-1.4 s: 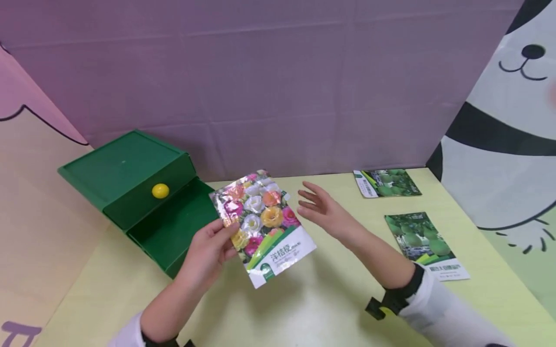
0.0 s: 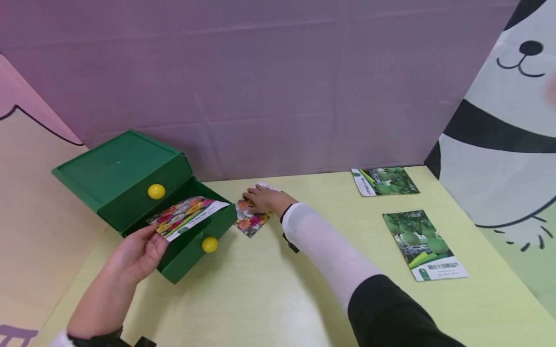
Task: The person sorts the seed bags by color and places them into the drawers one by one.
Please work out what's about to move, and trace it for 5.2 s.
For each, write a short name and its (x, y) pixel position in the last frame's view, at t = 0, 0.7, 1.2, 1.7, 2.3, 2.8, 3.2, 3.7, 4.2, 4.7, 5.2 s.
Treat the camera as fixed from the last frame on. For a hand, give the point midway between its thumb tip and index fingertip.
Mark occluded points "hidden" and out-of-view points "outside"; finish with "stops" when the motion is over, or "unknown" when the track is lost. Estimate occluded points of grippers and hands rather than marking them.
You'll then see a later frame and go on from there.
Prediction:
flower seed packet: (188, 217) (183, 214) (184, 218) (184, 216) (183, 220) (176, 223) stops
flower seed packet: (253, 216) (254, 218) (256, 218) (262, 217) (269, 214) (280, 202) (286, 189) (269, 222) (256, 241) (254, 242) (239, 234)
left hand: (162, 222) (159, 220) (158, 216) (160, 218) (150, 218) (156, 207) (174, 196) (222, 209) (240, 228) (237, 227) (221, 220)
right hand: (246, 202) (248, 205) (252, 206) (258, 207) (266, 201) (286, 184) (304, 178) (293, 211) (282, 229) (279, 228) (275, 223)

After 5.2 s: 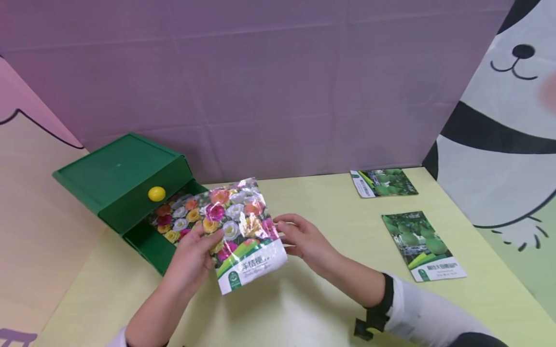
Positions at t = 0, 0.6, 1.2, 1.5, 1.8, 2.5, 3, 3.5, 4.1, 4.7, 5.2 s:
flower seed packet: (241, 234) (200, 222) (188, 220) (184, 219) (187, 221) (189, 224) (186, 224) (186, 224) (186, 224) (186, 224) hidden
green middle drawer with yellow knob: (160, 250) (160, 250) (160, 250) (160, 250) (160, 250) (160, 250) (160, 250) (160, 250) (194, 255) (178, 237) (163, 226)
left hand: (222, 221) (181, 219) (166, 218) (166, 218) (163, 217) (158, 218) (185, 197) (137, 157) (140, 162) stops
right hand: (276, 224) (251, 243) (219, 247) (215, 249) (213, 248) (213, 249) (213, 249) (213, 248) (212, 248) (194, 232) (176, 218)

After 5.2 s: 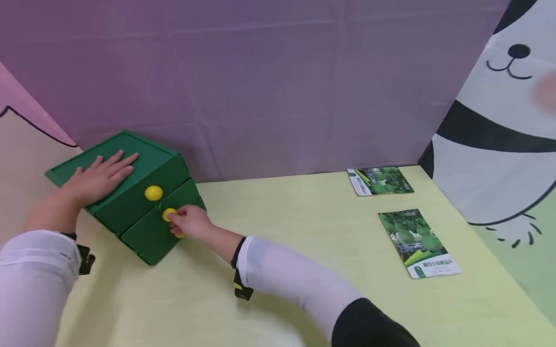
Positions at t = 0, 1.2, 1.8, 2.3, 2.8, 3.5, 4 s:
green middle drawer with yellow knob: (158, 222) (151, 231) (151, 231) (151, 231) (151, 231) hidden hidden
green top drawer with yellow knob: (145, 194) (143, 195) (144, 194) (150, 200) (156, 202) (168, 207) (171, 210)
right hand: (171, 217) (154, 197) (154, 196) (162, 200) (178, 212) (202, 229) (205, 233)

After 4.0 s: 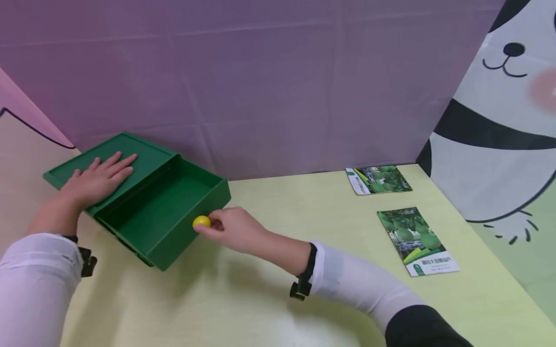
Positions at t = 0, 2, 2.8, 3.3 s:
right hand: (205, 233) (424, 244) (425, 237) unknown

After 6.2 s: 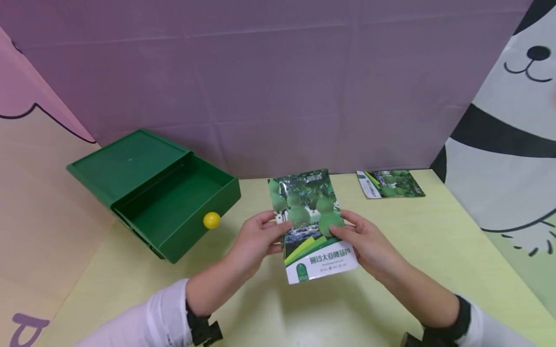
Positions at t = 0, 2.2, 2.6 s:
green gourd seed packet: (311, 226) (181, 192) (182, 191)
left hand: (293, 218) (151, 193) (153, 193)
right hand: (331, 217) (416, 184) (411, 188)

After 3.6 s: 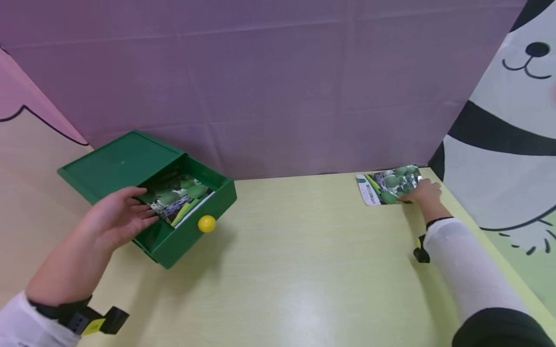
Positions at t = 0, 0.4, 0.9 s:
left hand: (140, 190) (145, 186) (159, 166)

